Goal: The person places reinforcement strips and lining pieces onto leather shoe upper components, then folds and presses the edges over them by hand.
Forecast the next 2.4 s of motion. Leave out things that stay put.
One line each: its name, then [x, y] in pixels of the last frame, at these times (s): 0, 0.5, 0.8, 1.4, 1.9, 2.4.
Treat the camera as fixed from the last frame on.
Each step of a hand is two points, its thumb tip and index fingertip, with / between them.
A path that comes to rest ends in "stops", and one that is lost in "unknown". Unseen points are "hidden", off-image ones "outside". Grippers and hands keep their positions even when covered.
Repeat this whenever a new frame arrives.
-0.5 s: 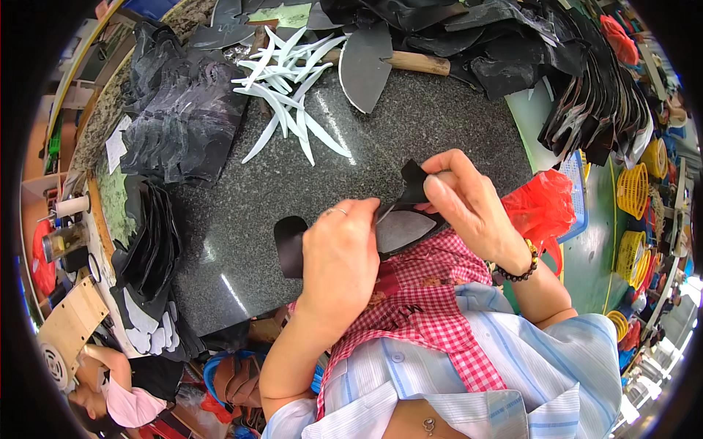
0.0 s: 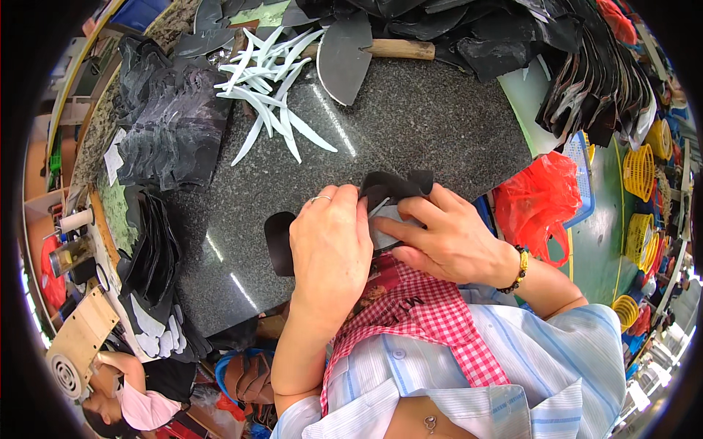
black leather shoe upper piece: [357, 223] [352, 228] [362, 230] [360, 230] [357, 177] [359, 206]
left hand: [358, 202]/[353, 195] [373, 244]/[373, 211] [383, 251]/[382, 216] [370, 263]/[353, 237] [364, 249]/[357, 235] [360, 274]/[346, 256]
right hand: [402, 254]/[385, 226] [411, 219]/[421, 210] [414, 197]/[427, 183] [406, 255]/[378, 214] [404, 228]/[381, 169] [362, 243]/[343, 223]

